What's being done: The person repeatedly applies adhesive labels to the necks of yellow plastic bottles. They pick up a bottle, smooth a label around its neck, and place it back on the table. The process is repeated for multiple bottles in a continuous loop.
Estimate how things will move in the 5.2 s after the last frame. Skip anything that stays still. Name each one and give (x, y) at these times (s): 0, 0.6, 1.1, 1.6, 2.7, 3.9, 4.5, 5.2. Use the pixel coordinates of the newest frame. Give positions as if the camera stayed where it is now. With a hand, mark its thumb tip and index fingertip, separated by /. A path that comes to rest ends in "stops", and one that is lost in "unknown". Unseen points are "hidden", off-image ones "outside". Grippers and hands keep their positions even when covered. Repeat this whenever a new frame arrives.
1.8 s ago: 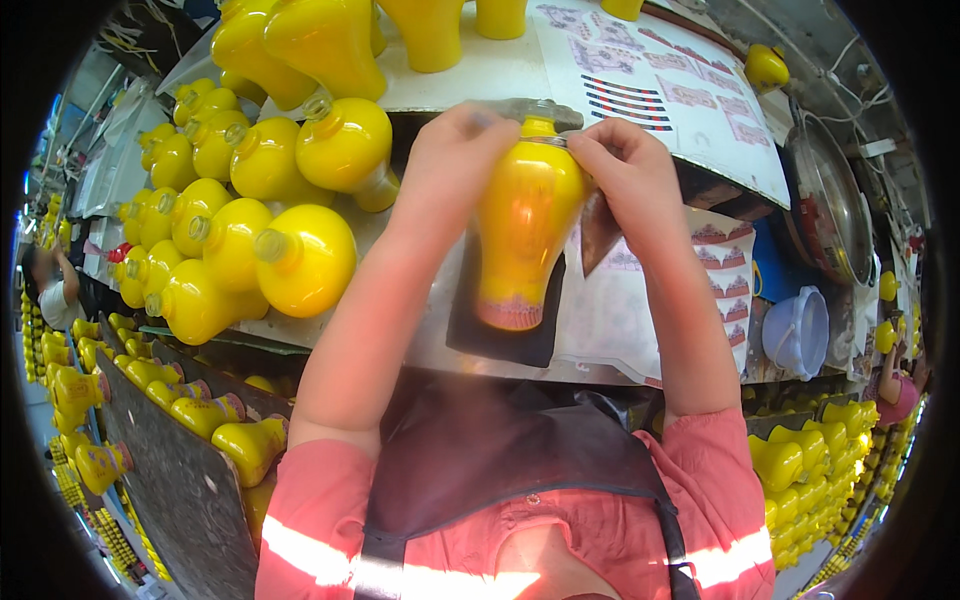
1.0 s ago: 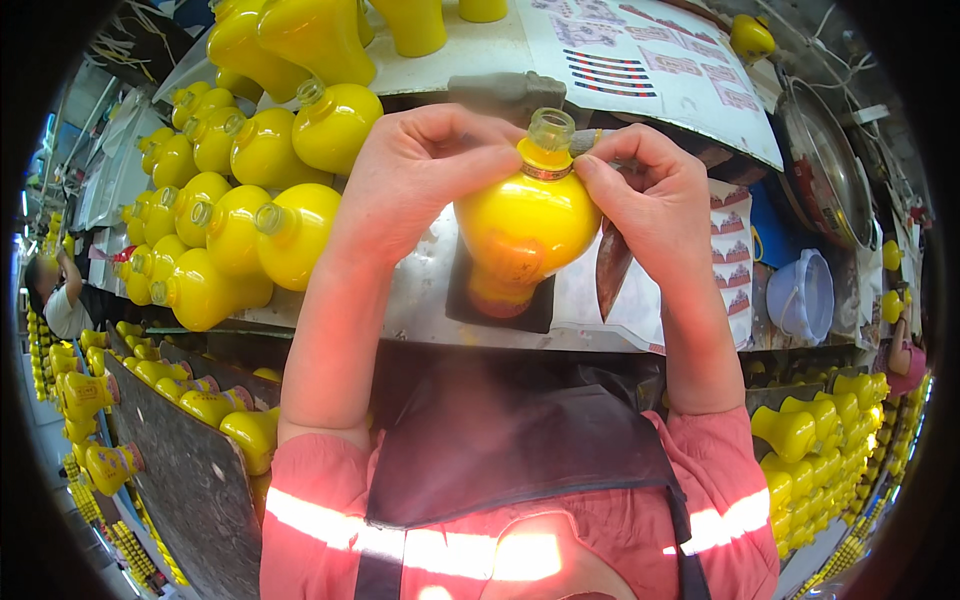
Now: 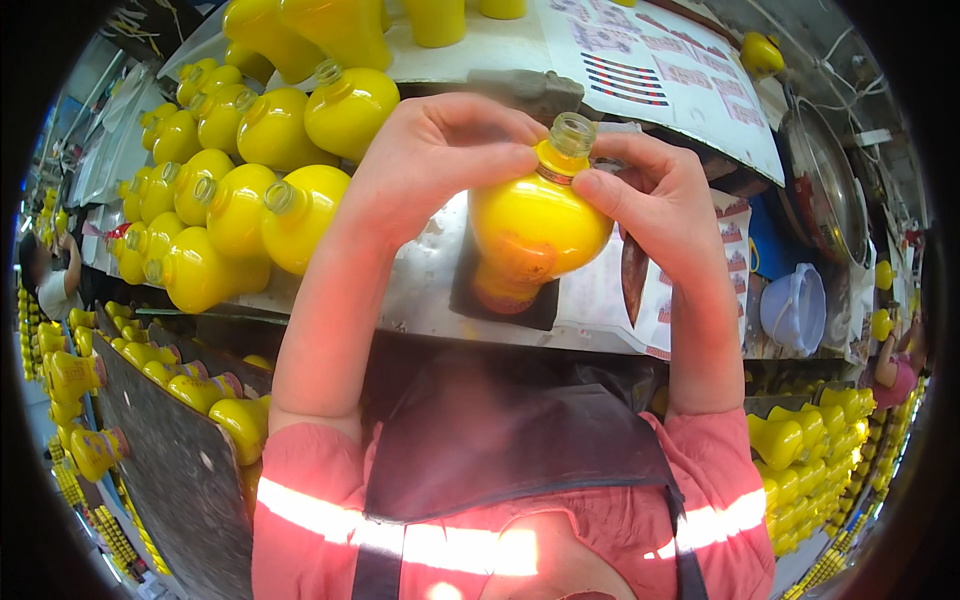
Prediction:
yellow bottle: (537, 225) (540, 232) (537, 233) (534, 228) (534, 231) (540, 222) (533, 209) (529, 203)
thin dark label strip: (555, 175) (563, 189) (559, 186) (546, 181) (547, 194) (553, 193) (542, 170) (541, 162)
brown pointed scraper: (634, 276) (638, 288) (635, 285) (626, 287) (619, 285) (623, 280) (620, 252) (610, 253)
left hand: (528, 153)/(532, 142) (532, 148)/(539, 135) (514, 188)/(524, 162) (541, 138)/(546, 117) (538, 198)/(544, 144) (539, 177)/(534, 138) (521, 163)/(543, 105) (526, 164)/(540, 103)
right hand: (579, 175)/(571, 152) (585, 191)/(577, 164) (583, 192)/(575, 164) (575, 187)/(574, 165) (583, 179)/(584, 182) (587, 170)/(585, 161) (575, 162)/(582, 153) (573, 152)/(572, 137)

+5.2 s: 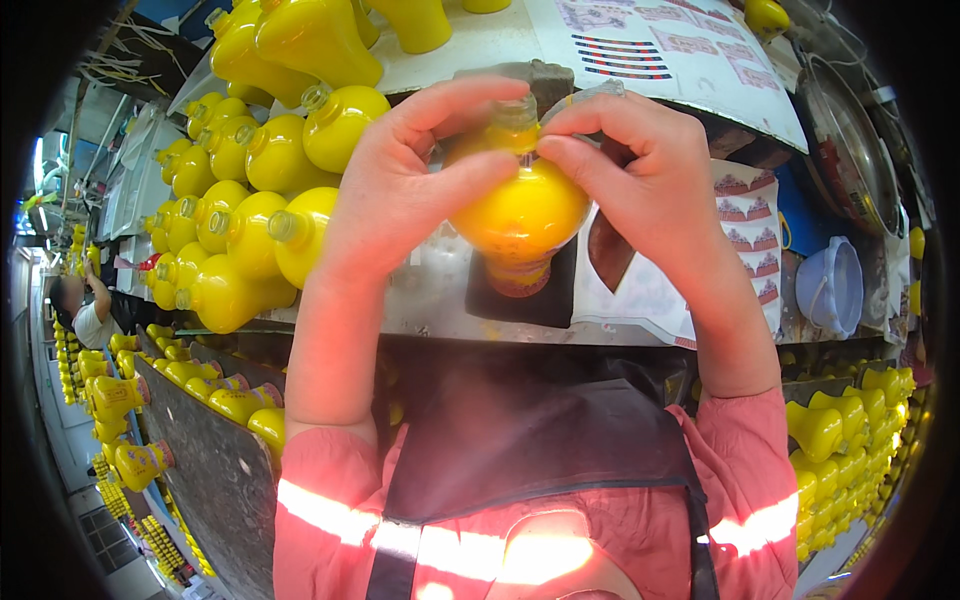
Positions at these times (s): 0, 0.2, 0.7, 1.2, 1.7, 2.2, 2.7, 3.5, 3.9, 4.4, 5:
yellow bottle: (518, 204) (519, 202) (523, 201) (525, 199) (524, 200) (526, 196) (524, 198) (517, 206) (517, 219) (514, 225) (517, 228)
thin dark label strip: (525, 159) (531, 153) (534, 152) (528, 149) (533, 145) (528, 139) (529, 143) (516, 153) (520, 172) (511, 177) (523, 187)
brown pointed scraper: (609, 247) (622, 245) (620, 245) (620, 243) (622, 232) (622, 232) (618, 230) (595, 277) (585, 313) (592, 308) (589, 321)
left hand: (507, 164)/(516, 98) (511, 164)/(518, 100) (521, 159)/(520, 100) (536, 159)/(518, 101) (524, 151)/(518, 92) (513, 138)/(511, 80) (522, 142)/(519, 82) (499, 122)/(510, 96) (512, 134)/(514, 120) (477, 125)/(505, 120) (529, 158)/(516, 133)
right hand: (556, 144)/(556, 127) (563, 143)/(558, 126) (554, 145)/(555, 130) (564, 139)/(549, 120) (553, 134)/(548, 124) (559, 117)/(544, 117) (546, 129)/(539, 120) (570, 164)/(548, 137) (561, 202)/(539, 175) (572, 196)/(555, 162) (562, 222)/(542, 193)

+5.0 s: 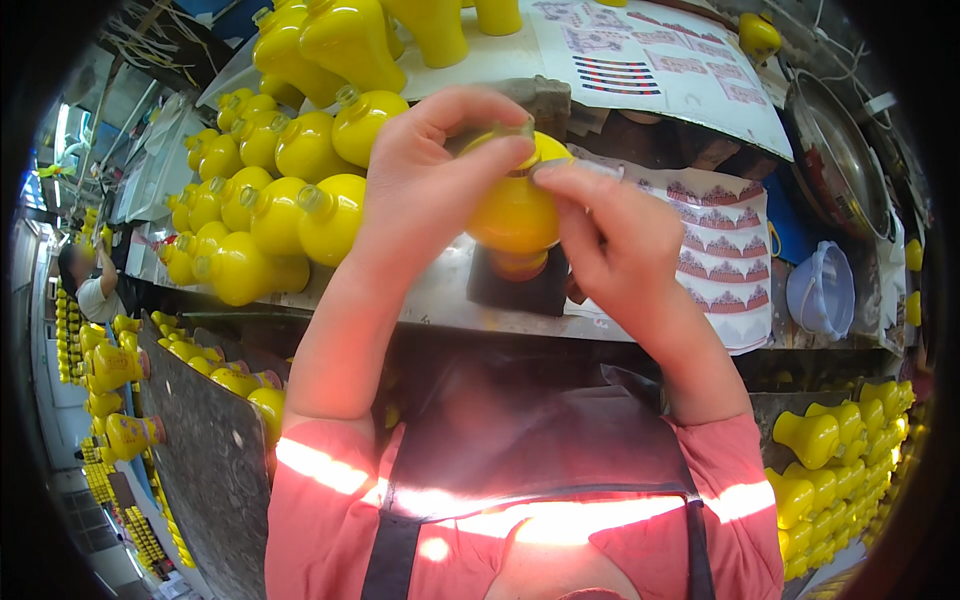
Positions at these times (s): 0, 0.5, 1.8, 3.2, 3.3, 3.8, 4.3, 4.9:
thin dark label strip: (521, 169) (527, 163) (501, 143) (492, 152) (496, 150) (506, 160) (519, 176) (519, 177)
brown pointed scraper: (576, 286) hidden (601, 215) (591, 229) (602, 225) (593, 262) (584, 285) (578, 304)
left hand: (525, 145)/(516, 127) (529, 142)/(516, 130) (483, 142)/(481, 93) (475, 120)/(487, 104) (471, 116)/(487, 105) (498, 130)/(495, 119) (510, 152)/(500, 137) (513, 154)/(502, 134)
right hand: (553, 203)/(535, 173) (545, 225)/(518, 198) (516, 129)/(513, 129) (512, 139)/(522, 131) (526, 132)/(526, 125) (556, 174)/(537, 136) (551, 190)/(531, 163) (552, 202)/(536, 181)

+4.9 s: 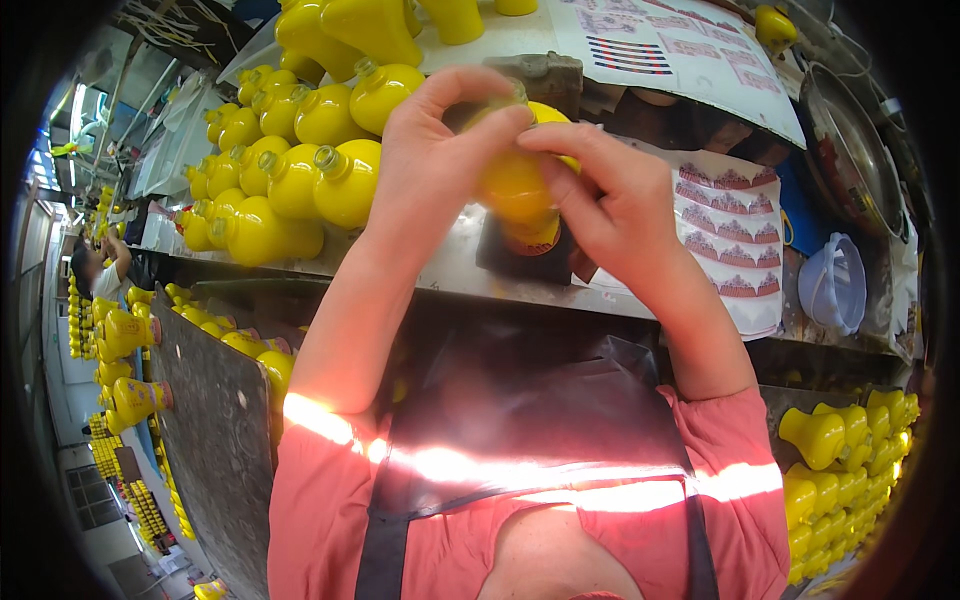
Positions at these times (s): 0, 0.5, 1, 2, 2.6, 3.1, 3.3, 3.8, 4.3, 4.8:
yellow bottle: (523, 177) (526, 172) (532, 173) (545, 178) (117, 385) (138, 407) (142, 383) stops
yellow bottle: (353, 184) (353, 184) (353, 184) (353, 184) (353, 184) (353, 184) (353, 184) (353, 184) (353, 184) (359, 161)
thin dark label strip: (525, 138) (525, 139) (524, 138) hidden (80, 365) hidden hidden hidden hidden hidden
brown pointed scraper: (582, 262) (608, 250) (598, 258) (631, 275) (623, 165) (585, 173) (571, 192) (596, 214) (672, 251) (668, 269)
left hand: (519, 115)/(510, 97) (516, 124)/(504, 109) (508, 113)/(508, 100) (499, 151)/(482, 145) (61, 367)/(66, 364) (97, 403)/(102, 410) (104, 383)/(107, 391) (84, 329)/(72, 328) (351, 125)/(333, 113) (323, 123)/(304, 115)
right hand: (557, 161)/(541, 140) (563, 121)/(543, 108) (568, 135)/(553, 116) (601, 156)/(581, 129) (569, 45)/(533, 74) (516, 81)/(494, 130) (495, 108)/(484, 155) (523, 137)/(511, 185) (631, 162)/(605, 193) (622, 186)/(605, 209)

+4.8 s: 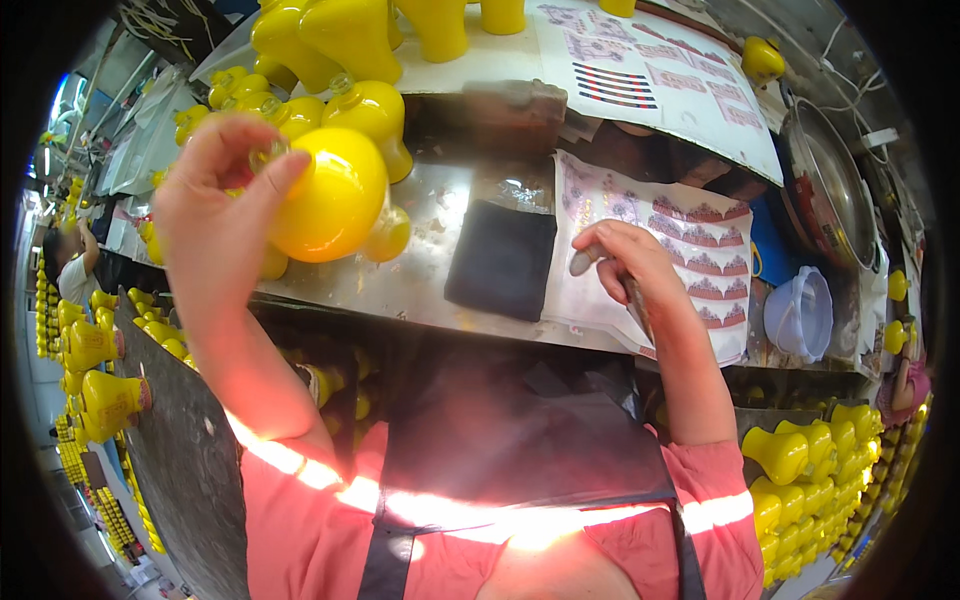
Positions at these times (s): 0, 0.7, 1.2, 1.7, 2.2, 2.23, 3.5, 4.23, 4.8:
yellow bottle: (330, 195) (519, 173) (519, 173) (518, 175) (518, 172) (518, 172) (497, 176) (498, 176) (518, 174)
brown pointed scraper: (638, 307) (545, 289) (554, 300) (531, 318) (528, 326) (527, 327) (841, 219) (860, 222) (778, 300)
left hand: (293, 152)/(273, 140) (515, 187)/(480, 138) (501, 200)/(469, 129) (521, 196)/(505, 160) (518, 200)/(501, 156) (519, 200)/(504, 158) (496, 207)/(476, 166) (495, 214)/(469, 162) (510, 215)/(465, 150)
right hand: (597, 223)/(577, 245) (527, 220)/(559, 167) (522, 226)/(549, 180) (521, 247)/(558, 194) (514, 265)/(550, 205) (515, 264)/(551, 204) (850, 162)/(843, 169) (854, 166)/(849, 187) (749, 223)/(735, 224)

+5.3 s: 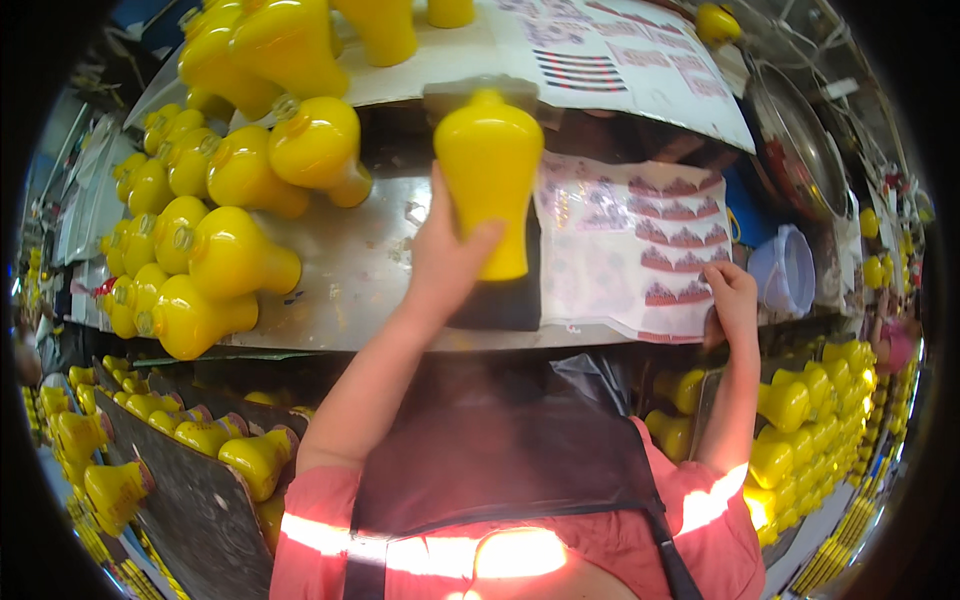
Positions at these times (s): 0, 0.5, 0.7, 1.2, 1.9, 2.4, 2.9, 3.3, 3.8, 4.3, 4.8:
pink patterned decal strip: (681, 294) (689, 293) (692, 294) (697, 300) (624, 217) (468, 248) (479, 257) (493, 259) stops
brown pointed scraper: (714, 330) hidden hidden hidden (656, 348) (625, 325) (610, 306) (574, 320) (548, 327) (550, 324) (571, 320)
left hand: (492, 219)/(437, 160) (472, 221)/(433, 168) (469, 226)/(433, 178) (537, 279)/(552, 254) (595, 222)/(597, 204) (419, 225)/(412, 211) (439, 255)/(412, 230) (451, 246)/(432, 209) (485, 253)/(448, 207) (482, 257)/(448, 209) (464, 243)/(452, 202)
right hand: (708, 265)/(704, 268) (665, 318)/(666, 303) (652, 320)/(657, 299) (666, 336)/(669, 323) (642, 261)/(624, 210) (553, 282)/(561, 284) (546, 249)/(559, 258) (531, 244)/(544, 193) (504, 255)/(528, 197) (507, 258)/(532, 191) (533, 245)/(532, 198)

